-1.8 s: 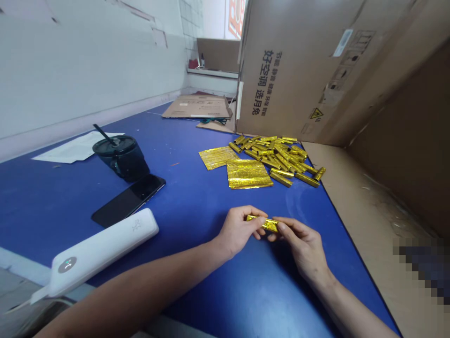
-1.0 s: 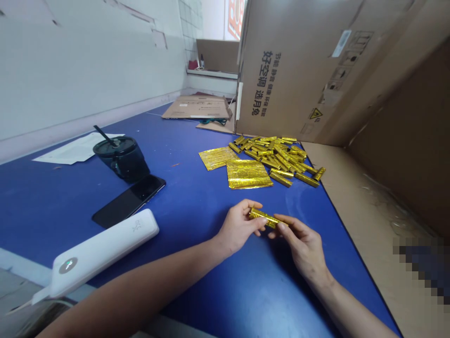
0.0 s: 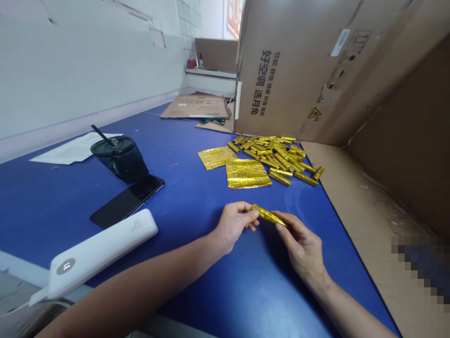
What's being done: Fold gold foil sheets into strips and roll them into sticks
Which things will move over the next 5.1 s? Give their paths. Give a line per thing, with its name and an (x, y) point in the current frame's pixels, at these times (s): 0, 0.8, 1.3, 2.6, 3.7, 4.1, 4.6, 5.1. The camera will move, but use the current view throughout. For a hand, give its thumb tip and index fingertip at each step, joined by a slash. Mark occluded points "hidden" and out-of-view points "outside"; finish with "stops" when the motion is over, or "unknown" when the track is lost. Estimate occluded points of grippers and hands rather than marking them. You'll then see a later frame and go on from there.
left hand: (260, 212)/(259, 214) (255, 217)/(256, 207) (257, 215)/(255, 213) (266, 230)/(280, 217) (269, 231)/(276, 222) (263, 223)/(269, 218) (264, 217)/(264, 213) (258, 219)/(260, 215)
right hand: (279, 225)/(273, 215) (274, 228)/(267, 222) (278, 224)/(286, 221) (285, 218)/(285, 219) (281, 218)/(282, 222) (283, 218)/(288, 211) (279, 221)/(278, 216) (273, 225)/(270, 220)

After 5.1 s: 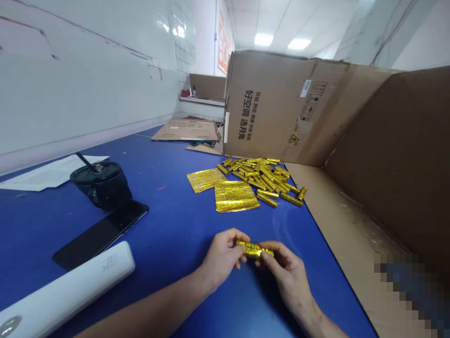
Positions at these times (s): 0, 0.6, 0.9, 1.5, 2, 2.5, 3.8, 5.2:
folded gold foil stick: (254, 250) (253, 251) (250, 253) (251, 251) (254, 252) (252, 256) (252, 255) (256, 267)
left hand: (246, 246)/(249, 242) (252, 249)/(253, 244) (247, 249)/(250, 246) (251, 240)/(249, 243) (254, 241)/(249, 246) (255, 243)/(253, 250) (254, 247)/(250, 252) (252, 260)/(253, 250)
right hand: (262, 253)/(258, 248) (264, 249)/(257, 249) (262, 253)/(253, 250) (261, 252)/(253, 249) (264, 248)/(257, 251) (259, 254)/(251, 257) (261, 260)/(251, 255) (258, 259)/(253, 265)

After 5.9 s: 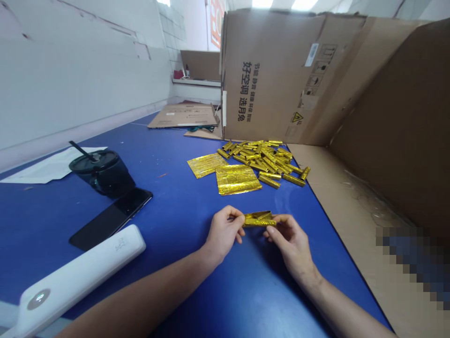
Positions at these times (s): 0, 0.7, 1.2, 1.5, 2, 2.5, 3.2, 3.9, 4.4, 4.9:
folded gold foil stick: (259, 220) (260, 226) (261, 227) (261, 228) (261, 230) (258, 223) (259, 222) (257, 222) (265, 224) (260, 226)
left hand: (245, 216)/(243, 218) (251, 226)/(255, 225) (251, 223)/(256, 221) (250, 224)/(256, 225) (250, 222)/(251, 225) (248, 216)/(248, 220) (248, 218)/(250, 220) (247, 217)/(249, 221) (253, 227)/(257, 227) (257, 232)/(261, 222)
right hand: (269, 227)/(271, 222) (266, 226)/(264, 232) (269, 221)/(270, 226) (268, 226)/(274, 224) (265, 229)/(263, 230) (273, 218)/(278, 224) (270, 221)/(267, 227) (270, 224)/(265, 231) (271, 221)/(276, 220) (271, 220)/(273, 225)

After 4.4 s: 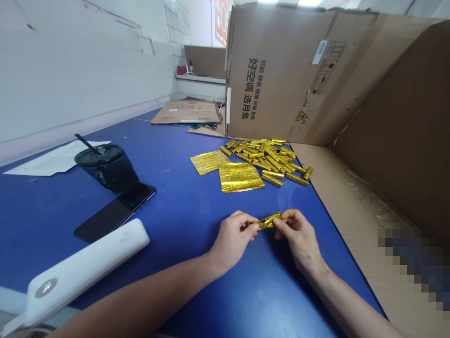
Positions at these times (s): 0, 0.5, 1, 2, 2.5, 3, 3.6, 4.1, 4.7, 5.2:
folded gold foil stick: (268, 222) (263, 224) (260, 226) (260, 227) (260, 225) (259, 227) (259, 224) (261, 217) (261, 219) (262, 224)
left hand: (257, 225)/(260, 224) (260, 230)/(264, 220) (255, 223)/(259, 222) (261, 219)/(259, 220) (258, 220)/(258, 220) (260, 225)/(261, 222) (256, 217)/(257, 217) (254, 212)/(252, 210) (256, 214)/(253, 212) (258, 215)/(254, 218)
right hand: (275, 219)/(280, 219) (274, 219)/(277, 224) (268, 226)/(270, 232) (269, 225)/(263, 226) (268, 226)/(261, 222) (267, 228)/(262, 223) (271, 223)/(265, 220) (272, 222)/(270, 211) (266, 225)/(263, 215) (266, 225)/(259, 222)

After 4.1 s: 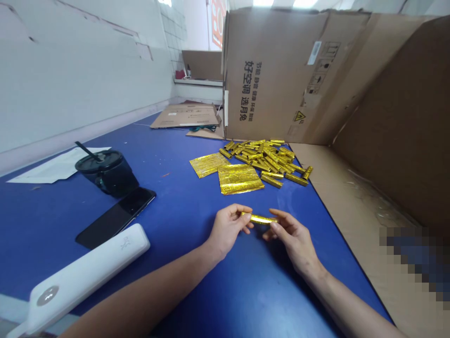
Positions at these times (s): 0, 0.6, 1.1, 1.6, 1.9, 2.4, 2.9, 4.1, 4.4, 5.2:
folded gold foil stick: (260, 219) (260, 222) (261, 226) (265, 211) (268, 189) (262, 154) stops
gold foil sheet: (240, 179) (240, 179) (240, 179) (240, 179) (240, 179) (240, 179) (241, 177) (271, 238) (265, 240) (262, 222)
left hand: (253, 215)/(252, 212) (255, 216)/(252, 214) (257, 217)/(253, 220) (243, 206)/(244, 210) (249, 214)/(251, 220) (249, 218)/(253, 223) (251, 219)/(252, 226) (253, 228)/(259, 222) (249, 231)/(246, 206) (242, 214)/(245, 201)
right hand: (272, 223)/(269, 212) (266, 227)/(262, 216) (266, 227)/(258, 224) (274, 218)/(271, 218) (273, 191)/(276, 198) (244, 193)/(243, 183) (248, 192)/(248, 195) (283, 226)/(289, 234) (276, 230)/(281, 235) (287, 216)/(292, 201)

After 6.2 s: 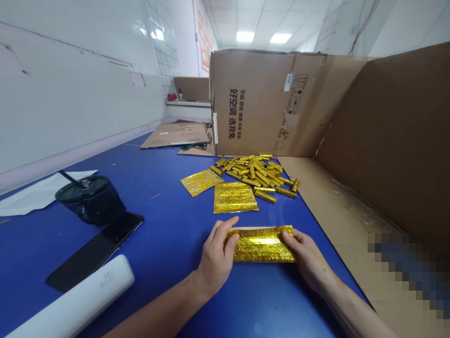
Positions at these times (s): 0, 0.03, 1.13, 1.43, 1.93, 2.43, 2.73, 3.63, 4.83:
gold foil sheet: (261, 244) (261, 244) (261, 252) (254, 252) (258, 253) (254, 252) (252, 251) (256, 248) (253, 244)
left hand: (232, 234)/(237, 220) (232, 234)/(237, 220) (261, 261)/(263, 242) outside/(282, 264) (290, 337)/(284, 267) (282, 321)/(276, 249) (261, 312)/(252, 250) (231, 268)/(250, 251) (274, 290)/(270, 244)
right hand: (282, 234)/(273, 232) (281, 234)/(272, 234) (277, 238)/(276, 249) (276, 241)/(275, 249) (283, 235)/(282, 234) (256, 273)/(254, 237) (255, 280)/(250, 241) unknown

